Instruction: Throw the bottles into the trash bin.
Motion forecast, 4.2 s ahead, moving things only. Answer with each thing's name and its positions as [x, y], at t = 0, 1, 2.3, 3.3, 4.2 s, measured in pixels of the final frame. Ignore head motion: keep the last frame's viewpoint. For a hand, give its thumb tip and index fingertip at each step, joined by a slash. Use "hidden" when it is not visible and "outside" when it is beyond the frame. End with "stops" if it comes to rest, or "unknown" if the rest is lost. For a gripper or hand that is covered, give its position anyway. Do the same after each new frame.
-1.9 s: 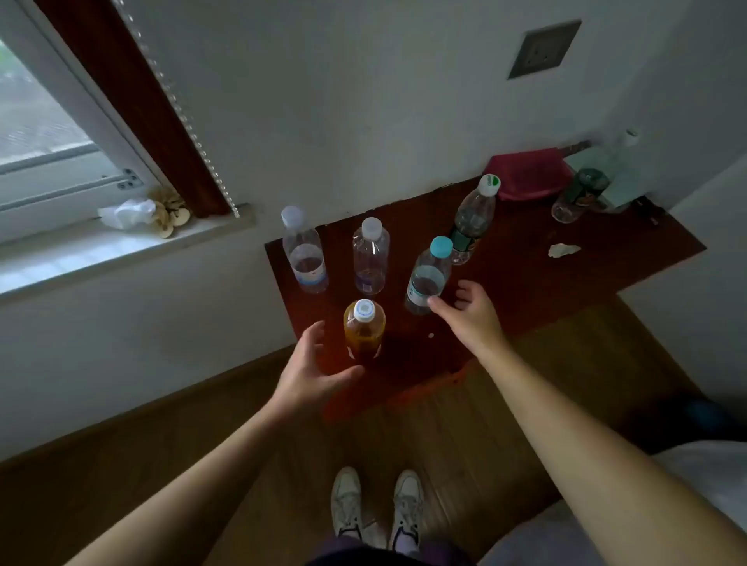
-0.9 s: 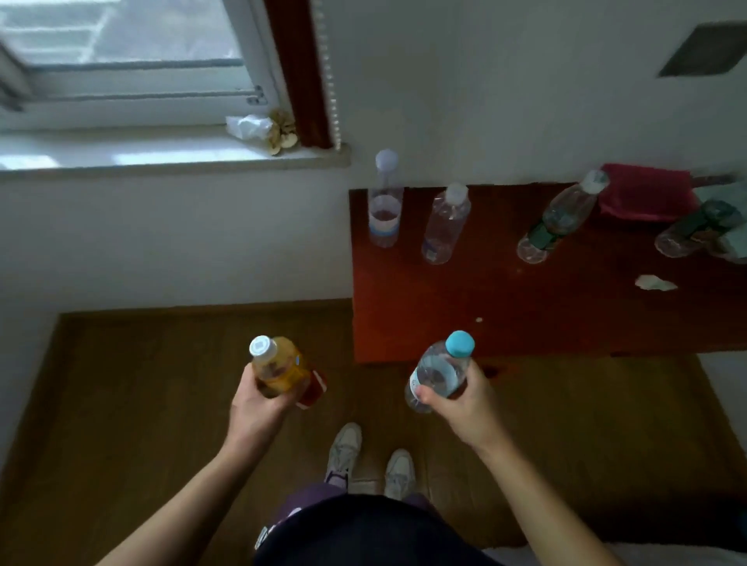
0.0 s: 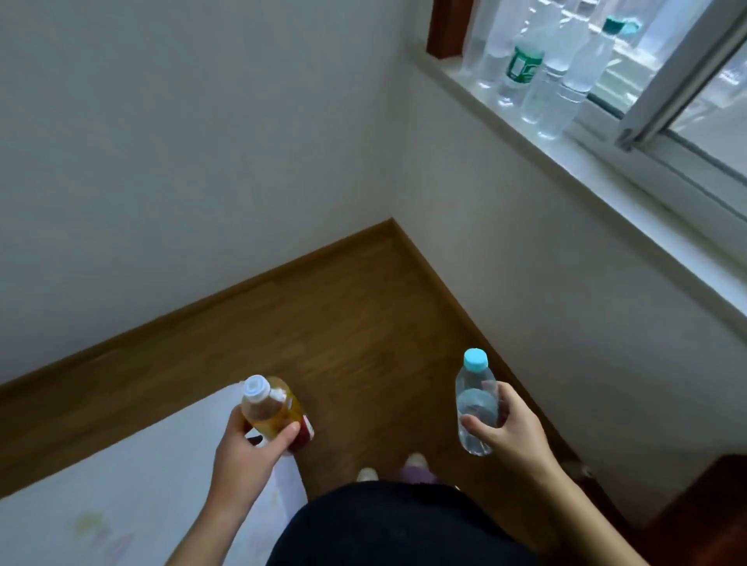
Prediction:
amber tea bottle with white cap: [278, 411] [163, 351] outside outside outside
clear bottle with turquoise cap: [476, 403] [242, 200] outside outside outside
left hand: [299, 425]/[266, 399] [184, 332]/[151, 366] outside outside outside
right hand: [460, 420]/[475, 389] [241, 211]/[239, 200] outside outside outside

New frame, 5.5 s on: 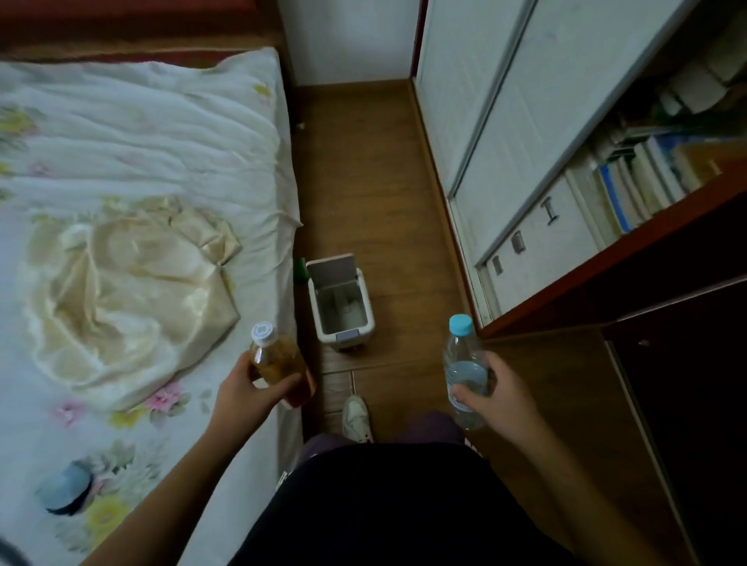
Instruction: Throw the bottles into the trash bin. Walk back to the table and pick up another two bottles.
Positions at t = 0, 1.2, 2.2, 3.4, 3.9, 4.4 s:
amber tea bottle with white cap: [280, 365] [319, 342] [335, 343] [352, 317] stops
clear bottle with turquoise cap: [466, 371] [375, 311] [372, 311] [343, 328] stops
left hand: [298, 382]/[278, 357] [328, 302]/[313, 293] [331, 313]/[318, 302] [308, 326]/[308, 332] [285, 311]/[291, 320] [269, 392]/[282, 393]
right hand: [450, 390]/[465, 358] [355, 286]/[361, 275] [349, 293]/[356, 279] [347, 313]/[351, 306] [403, 299]/[405, 302] [427, 305]/[425, 306]

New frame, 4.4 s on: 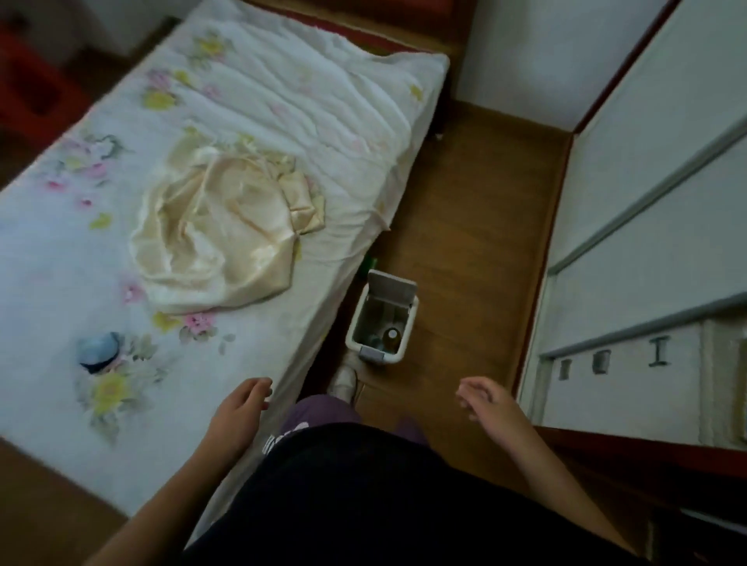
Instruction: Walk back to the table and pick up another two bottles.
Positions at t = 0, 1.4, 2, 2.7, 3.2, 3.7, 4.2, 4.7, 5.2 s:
left hand: [265, 379]/[276, 385] outside outside outside outside outside outside outside outside
right hand: [458, 384]/[455, 383] outside outside outside outside outside outside outside outside

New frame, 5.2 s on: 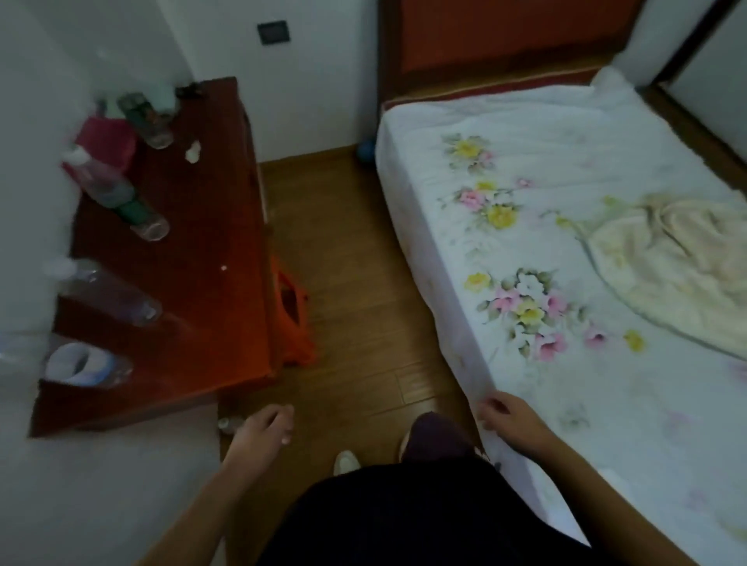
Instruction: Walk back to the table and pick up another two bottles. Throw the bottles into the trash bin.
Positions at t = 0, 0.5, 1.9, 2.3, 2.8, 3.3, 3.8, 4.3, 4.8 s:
clear unlabeled bottle with white cap: [107, 292] [107, 292] [107, 292] [107, 292] [107, 292] [99, 291] [184, 235] [398, 247] [528, 271]
green-label bottle with white and green cap: [120, 196] [120, 196] [120, 196] [120, 196] [112, 199] [118, 187] [166, 172] [273, 218] [365, 284]
left hand: [286, 410]/[293, 428] [326, 290]/[332, 306] [262, 194]/[272, 196] [224, 229]/[240, 234] [148, 271]/[146, 297] [119, 262]/[93, 295] [187, 209]/[175, 239] [379, 228]/[399, 253] [504, 259]/[531, 276]
right hand: [479, 412]/[477, 416] [475, 272]/[474, 276] [304, 117]/[303, 124] [223, 140]/[219, 149] [123, 191]/[100, 185] [119, 184]/[99, 178] [169, 163]/[149, 165] [288, 198]/[266, 217] [383, 265]/[364, 290]

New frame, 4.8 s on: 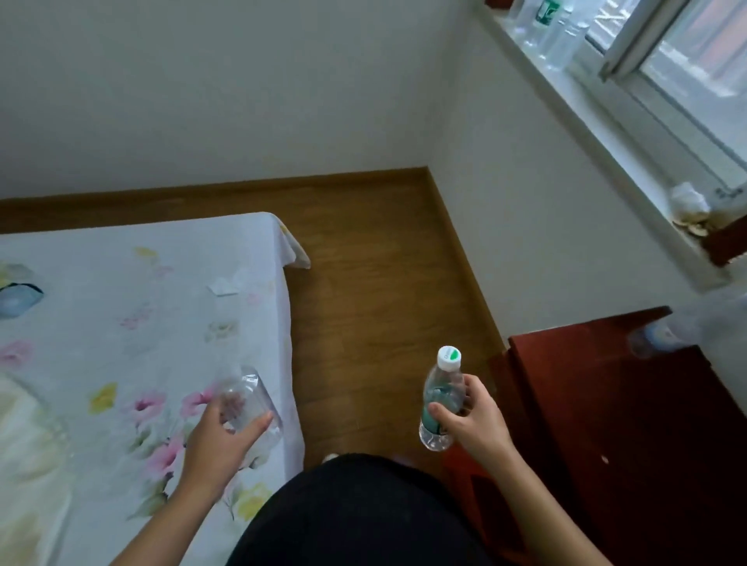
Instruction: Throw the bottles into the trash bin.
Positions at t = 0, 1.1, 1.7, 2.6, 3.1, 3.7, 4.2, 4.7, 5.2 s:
clear unlabeled bottle with white cap: [246, 403] [255, 192] [272, 77] [157, 100] [32, 73] outside outside outside outside
green-label bottle with white and green cap: [441, 399] [385, 147] [392, 100] [201, 40] [141, 48] outside outside outside outside
left hand: [273, 416]/[245, 396] [275, 192]/[252, 191] [287, 80]/[275, 76] [168, 90]/[159, 111] [47, 67]/[30, 80] outside outside outside outside
right hand: [427, 408]/[445, 381] [378, 144]/[383, 137] [384, 96]/[392, 94] [199, 38]/[192, 38] [135, 47]/[135, 48] outside outside outside outside

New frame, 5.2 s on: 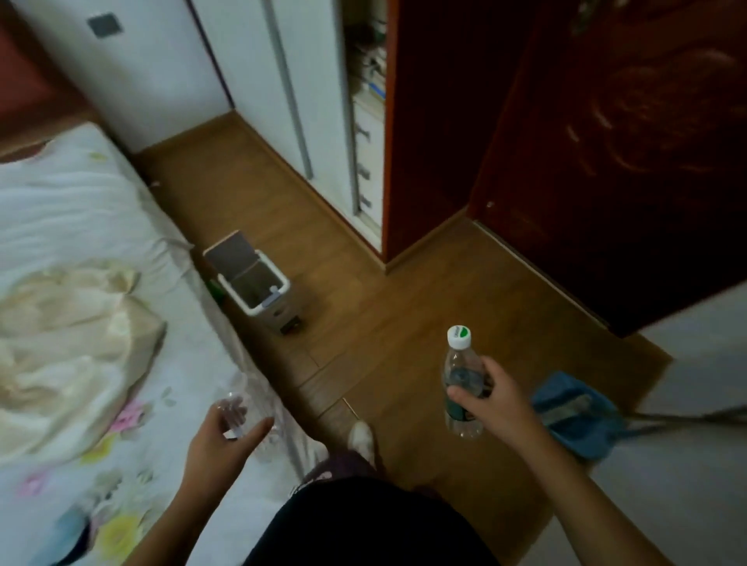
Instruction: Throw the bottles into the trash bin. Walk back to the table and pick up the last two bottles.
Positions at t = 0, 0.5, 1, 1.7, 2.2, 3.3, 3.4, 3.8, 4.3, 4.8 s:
clear unlabeled bottle with white cap: [247, 414] [238, 323] [201, 264] [179, 255] [229, 279] [241, 284] stops
green-label bottle with white and green cap: [463, 383] [425, 299] [359, 230] [250, 222] [268, 266] [257, 274] [258, 284] stops
left hand: [273, 424]/[246, 407] [255, 319]/[234, 312] [214, 238]/[192, 249] [182, 234]/[162, 243] [232, 270]/[214, 270] [233, 308]/[236, 313] [232, 310]/[235, 315] [234, 308]/[238, 314] [197, 278]/[203, 285] [207, 308]/[222, 312]
right hand: [445, 389]/[461, 360] [400, 288]/[420, 275] [331, 213]/[345, 207] [221, 203]/[227, 200] [245, 256]/[251, 249] [240, 266]/[242, 257] [242, 273]/[246, 267] [269, 277]/[275, 279] [269, 230]/[273, 234] [283, 215]/[286, 220]

